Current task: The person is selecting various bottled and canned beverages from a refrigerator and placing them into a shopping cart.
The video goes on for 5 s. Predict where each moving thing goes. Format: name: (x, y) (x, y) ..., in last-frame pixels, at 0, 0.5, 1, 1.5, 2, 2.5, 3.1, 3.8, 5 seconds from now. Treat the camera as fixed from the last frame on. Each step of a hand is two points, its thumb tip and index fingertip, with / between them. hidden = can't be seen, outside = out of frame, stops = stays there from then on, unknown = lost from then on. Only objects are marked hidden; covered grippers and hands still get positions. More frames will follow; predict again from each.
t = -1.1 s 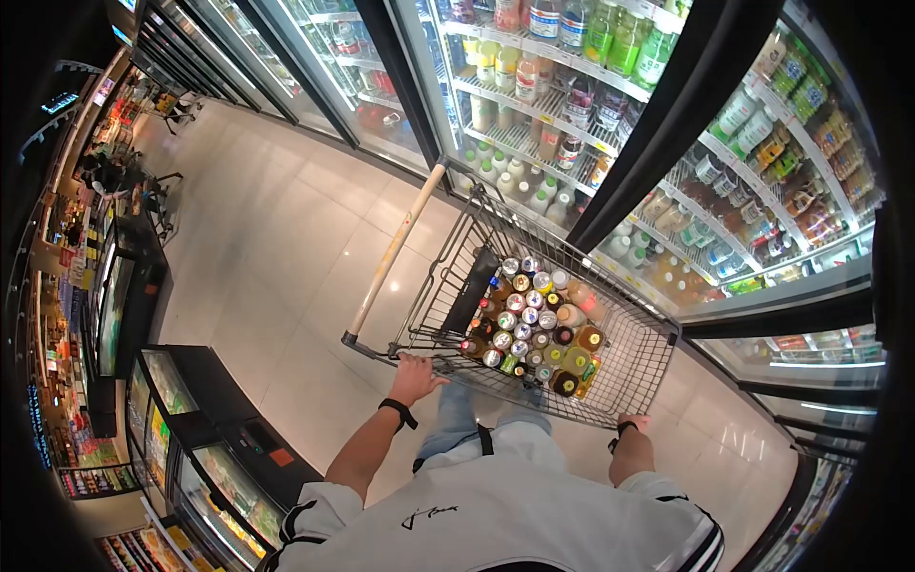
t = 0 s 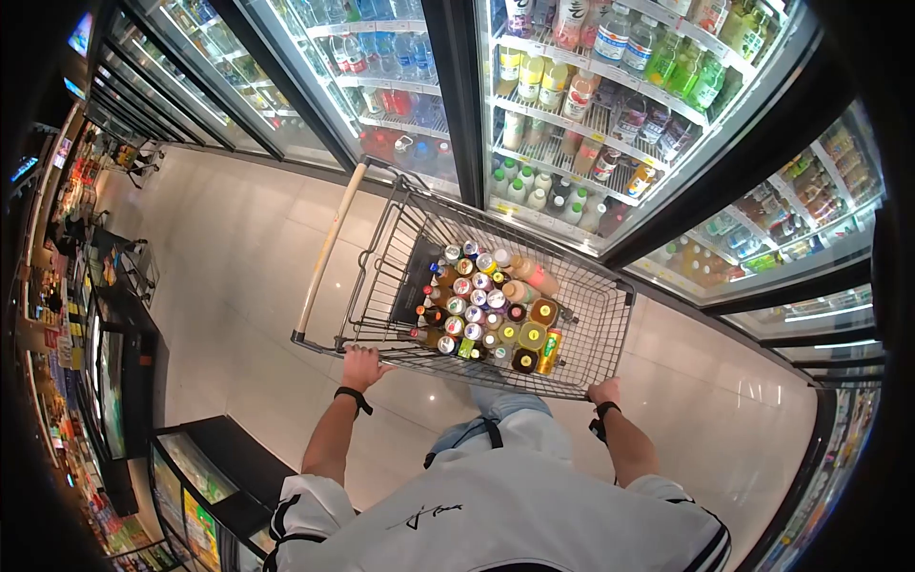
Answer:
metal shopping cart: (479, 297) (409, 260) (355, 233) (326, 217) (311, 204) stops
black-framed glass refrigerator door: (608, 122) (608, 122) (608, 122) (608, 122) (608, 122) (613, 86) (595, 249) (675, 366) (679, 312)
milk tea bottle with pink label: (530, 272) (530, 272) (530, 272) (530, 272) (530, 272) (530, 272) (530, 272) (370, 184) (321, 182)
left hand: (394, 364)/(371, 354) (326, 327)/(309, 320) (280, 295)/(271, 290) (257, 273)/(253, 267) (296, 267)/(295, 254) (299, 265)/(296, 253) (327, 191)/(321, 190) (357, 173)/(347, 170) (317, 164)/(312, 151)
right hand: (593, 385)/(610, 381) (527, 347)/(547, 339) (452, 314)/(475, 308) (415, 284)/(441, 278) (454, 73)/(473, 67) (468, 69)/(476, 60) (482, 221)/(487, 204) (565, 468)/(577, 452) (528, 364)/(526, 345)

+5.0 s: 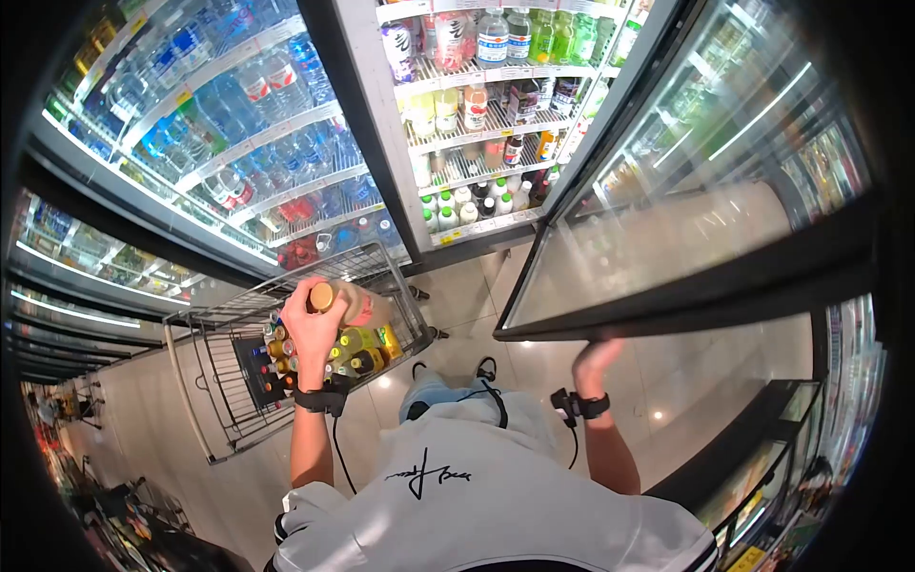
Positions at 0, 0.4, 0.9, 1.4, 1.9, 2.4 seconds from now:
black-framed glass refrigerator door: (679, 207) (550, 116) (484, 102) (405, 135) stops
milk tea bottle with pink label: (355, 305) (314, 344) (278, 321) (299, 306) (339, 291) (324, 300)
left hand: (338, 291)/(322, 281) (306, 322)/(289, 304) (237, 266)/(247, 248) (243, 229)/(264, 221) (296, 272)/(333, 243) (311, 290)/(302, 247)
right hand: (621, 316)/(608, 306) (478, 208)/(461, 217) (405, 161)/(411, 147) (346, 337)/(334, 325) (374, 342)/(343, 325) (336, 357)/(336, 320)

